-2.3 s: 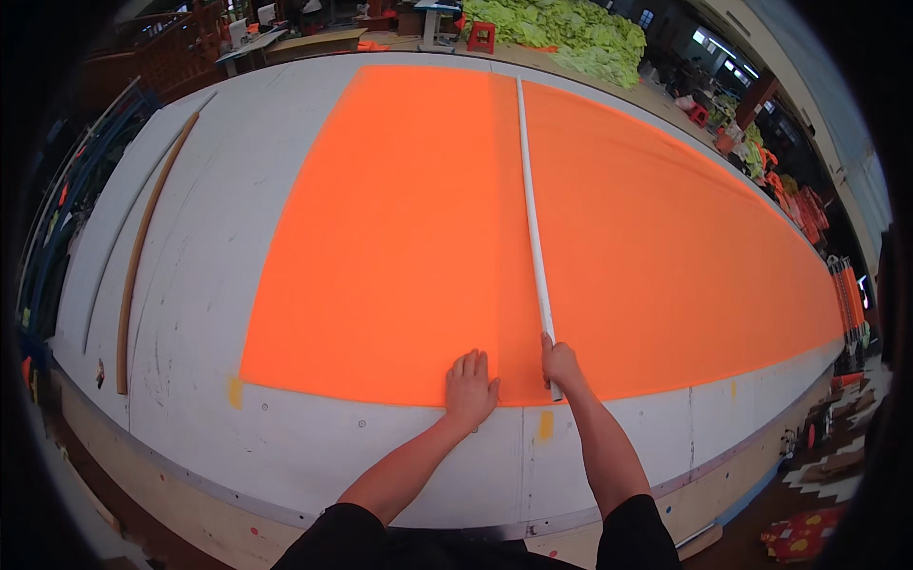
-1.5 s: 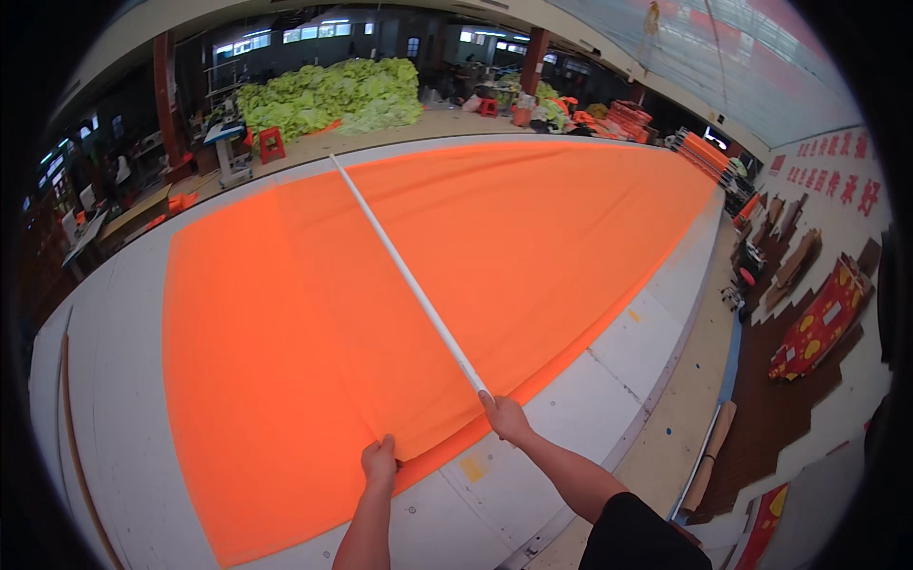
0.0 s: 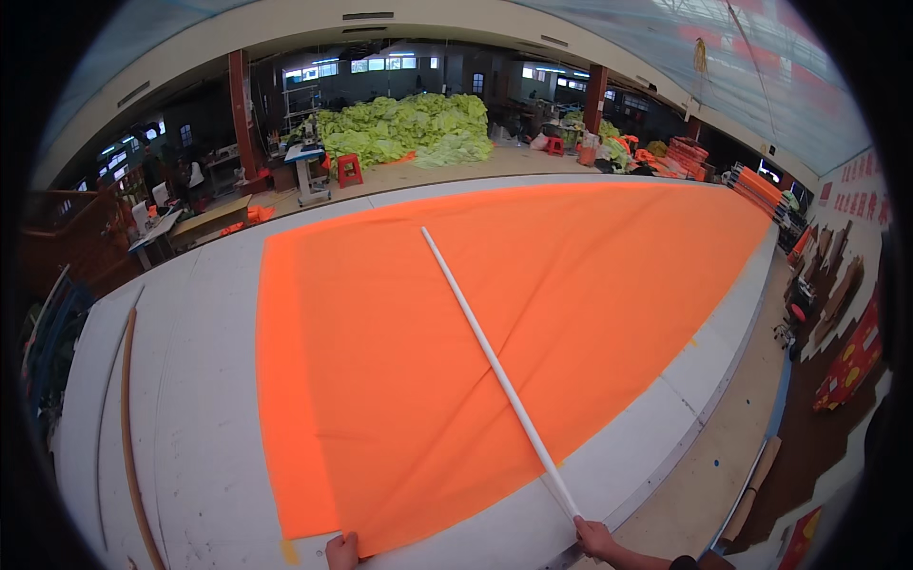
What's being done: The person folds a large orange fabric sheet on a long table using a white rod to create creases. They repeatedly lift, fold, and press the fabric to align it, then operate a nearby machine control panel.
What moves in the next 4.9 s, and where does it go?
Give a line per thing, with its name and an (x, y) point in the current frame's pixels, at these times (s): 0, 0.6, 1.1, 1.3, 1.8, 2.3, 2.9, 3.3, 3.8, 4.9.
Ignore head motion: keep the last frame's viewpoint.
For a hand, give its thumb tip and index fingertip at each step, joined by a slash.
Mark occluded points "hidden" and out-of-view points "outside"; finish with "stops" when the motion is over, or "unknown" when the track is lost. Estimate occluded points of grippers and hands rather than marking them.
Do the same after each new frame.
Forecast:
long white rod: (496, 366) (588, 298) (608, 325) (575, 325) (517, 288) (497, 297) (391, 343) (351, 359) (343, 361) (419, 363)
large orange fabric sheet: (521, 306) (571, 308) (565, 316) (560, 308) (556, 278) (525, 301) (488, 305) (459, 311) (458, 310) (443, 360)
left hand: (350, 538)/(354, 549) outside outside outside (343, 525)/(349, 532) (323, 506)/(325, 520) (328, 502)/(328, 515) (298, 508)/(300, 520) (293, 516)/(292, 526) (316, 523)/(304, 506)
right hand: (578, 520)/(579, 541) (594, 364)/(590, 384) (630, 444)/(623, 467) (603, 411)/(602, 433) (528, 346)/(531, 366) (522, 373)/(520, 396) (450, 425)/(466, 446) (397, 436)/(416, 458) (395, 439)/(417, 461) (474, 447)/(486, 469)

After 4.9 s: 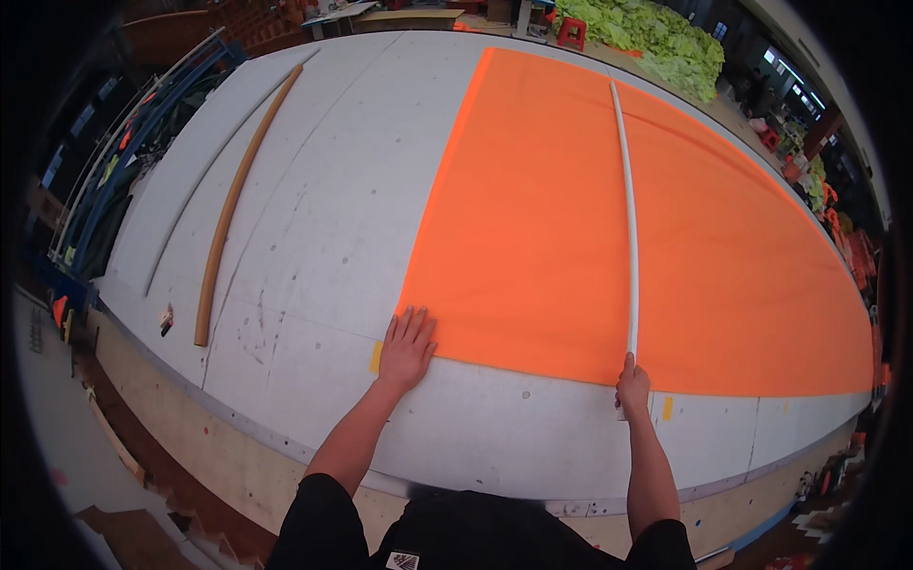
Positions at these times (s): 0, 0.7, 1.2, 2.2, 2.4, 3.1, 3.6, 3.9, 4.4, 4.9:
long white rod: (633, 242) (602, 230) (585, 212) (699, 438) (748, 418) (811, 434) (824, 419) (836, 423) (851, 420) (839, 419)
large orange fabric sheet: (671, 256) (719, 231) (719, 231) (719, 231) (719, 231) (719, 231) (719, 231) (719, 231) (719, 231) (850, 354)
left hand: (433, 343)/(432, 318) (429, 344)/(425, 314) (428, 346)/(425, 318) (694, 459)/(692, 468) (741, 469)/(737, 473) (795, 479)/(791, 481) (820, 453)/(816, 454) (829, 458)/(824, 460) (837, 422)/(837, 419) (835, 393)/(836, 391)
right hand: (631, 352)/(624, 380) (599, 326)/(597, 360) (576, 304)/(576, 336) outside outside (737, 560)/(729, 564) (784, 521)/(779, 526) (802, 511)/(798, 515) (832, 463)/(829, 467) (830, 465)/(830, 470)

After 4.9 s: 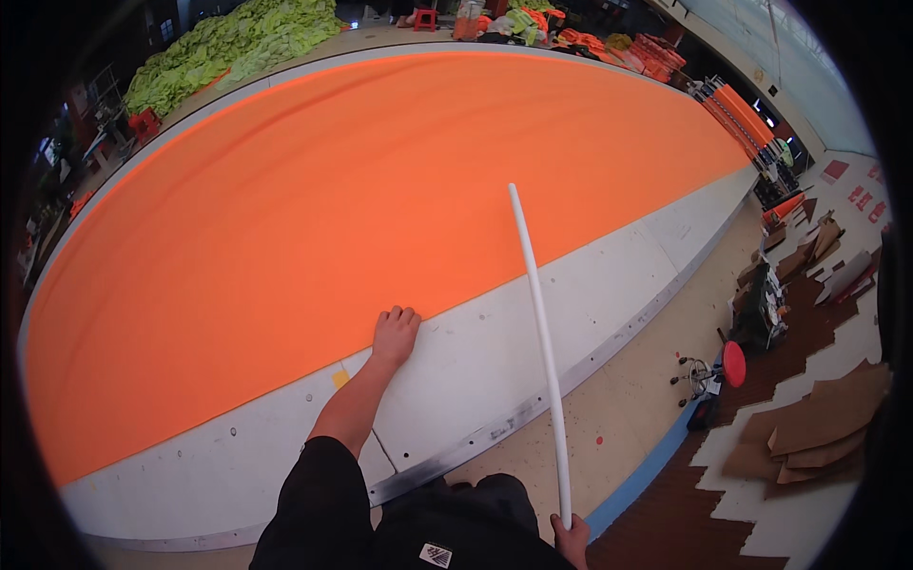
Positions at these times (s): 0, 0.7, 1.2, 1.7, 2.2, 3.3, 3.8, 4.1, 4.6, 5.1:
long white rod: (549, 356) (517, 396) (506, 357) (461, 340) hidden hidden (508, 302) (498, 306) hidden hidden
large orange fabric sheet: (392, 192) (453, 159) (388, 152) (312, 165) (292, 169) (412, 103) (373, 119) (360, 132) (276, 181) (190, 212)
left hand: (411, 329)/(412, 323) (393, 271)/(391, 270) (412, 281)/(414, 276) (423, 279)/(421, 276) (431, 263)/(431, 258) (420, 263)/(420, 258) (432, 268)/(434, 256) (443, 266)/(445, 254) (453, 261)/(451, 245) (223, 353)/(201, 341)
right hand: (554, 517)/(560, 531) (644, 480)/(647, 479) (587, 449)/(584, 449) (472, 364)/(476, 379) (384, 271)/(390, 287) (475, 261)/(476, 275) (529, 349)/(535, 366) (600, 384)/(604, 389) (364, 305)/(378, 307) (261, 307)/(277, 315)

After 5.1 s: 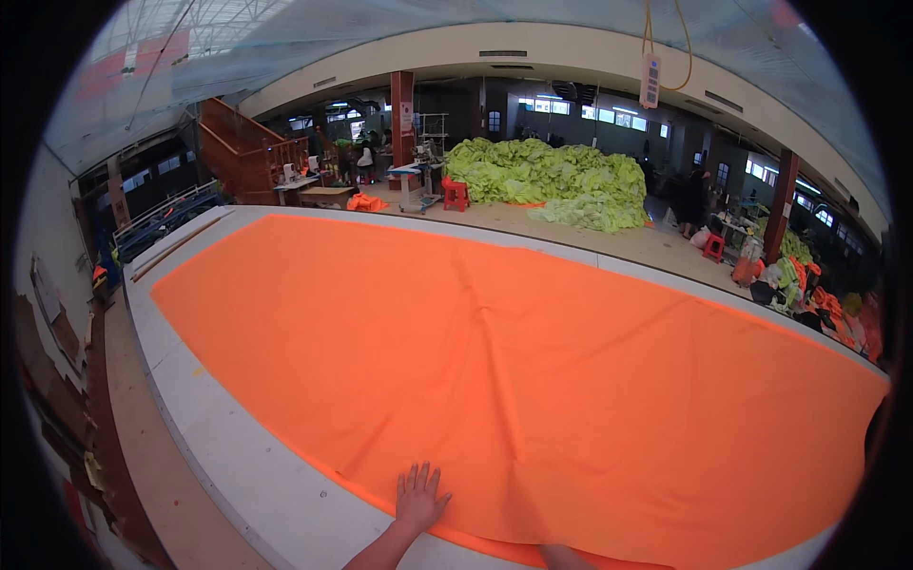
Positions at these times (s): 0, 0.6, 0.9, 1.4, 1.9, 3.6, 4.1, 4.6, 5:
long white rod: hidden (517, 565) outside outside outside outside hidden hidden hidden
large orange fabric sheet: (535, 392) (545, 398) (651, 469) (668, 508) (668, 508) (816, 434) (824, 441) (829, 435) (824, 446)
left hand: (449, 495)/(436, 469) (447, 516)/(434, 491) (459, 553)/(452, 530) outside outside (827, 493)/(826, 491) unknown
right hand: (506, 485)/(510, 497) outside unknown

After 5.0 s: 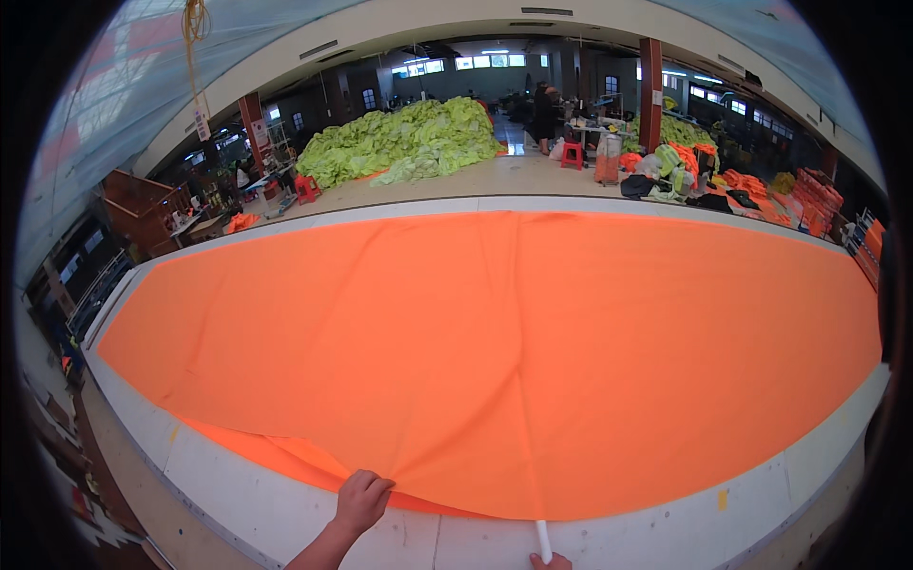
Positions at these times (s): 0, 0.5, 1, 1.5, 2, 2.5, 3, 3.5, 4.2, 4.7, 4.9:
long white rod: (544, 537) (572, 550) (600, 560) (622, 512) (625, 523) (627, 535) (630, 546) (640, 557) (748, 506) (761, 450) (763, 432)
large orange fabric sheet: (478, 356) (489, 347) (503, 349) (524, 345) (554, 349) (543, 348) (553, 361) (682, 344) (674, 341) (669, 338) (685, 343)
left hand: (385, 488)/(388, 484) (376, 491)/(377, 486) (378, 484)/(378, 481) (374, 485)/(372, 480) (391, 508)/(389, 502) (432, 514)/(428, 512) (541, 528)/(540, 517) (632, 472)/(622, 474) (659, 455)/(647, 464) (626, 503)/(614, 505) (661, 492)/(649, 485)
right hand: (533, 550)/(541, 556) (503, 455)/(503, 466) outside (614, 515)/(618, 521) (600, 498)/(597, 503) (603, 491)/(606, 506) outside outside (747, 562)/(746, 564) (747, 437)/(749, 442) (759, 437)/(761, 448)

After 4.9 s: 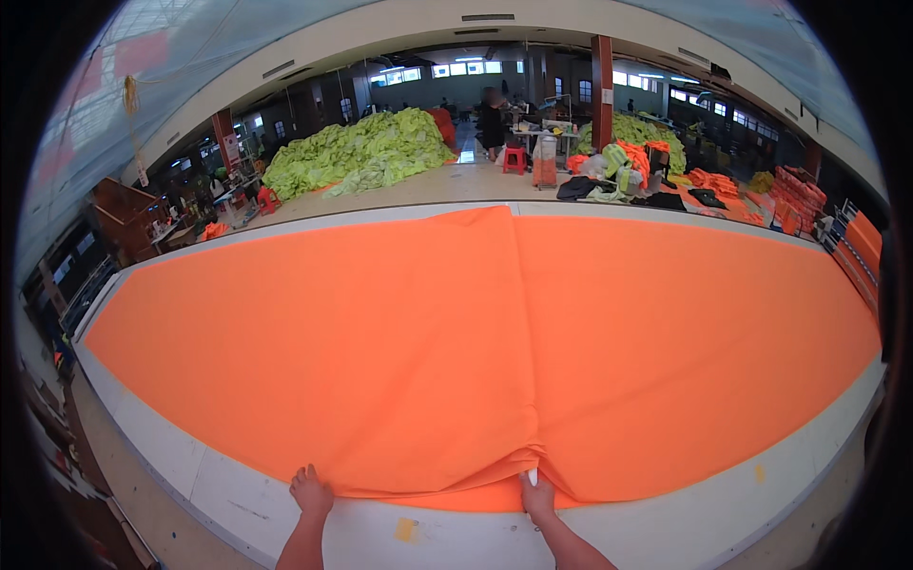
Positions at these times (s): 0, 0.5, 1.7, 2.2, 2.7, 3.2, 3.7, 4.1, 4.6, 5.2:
long white rod: (532, 476) (585, 538) hidden (811, 495) (840, 454) (857, 402) hidden hidden (881, 340) (871, 310)
large orange fabric sheet: (442, 349) (541, 348) (681, 310) stops
left hand: (329, 481)/(317, 468) (559, 497)/(558, 477) (750, 567)/outside (823, 519)/(818, 524) unknown
right hand: (521, 480)/(524, 496) outside unknown

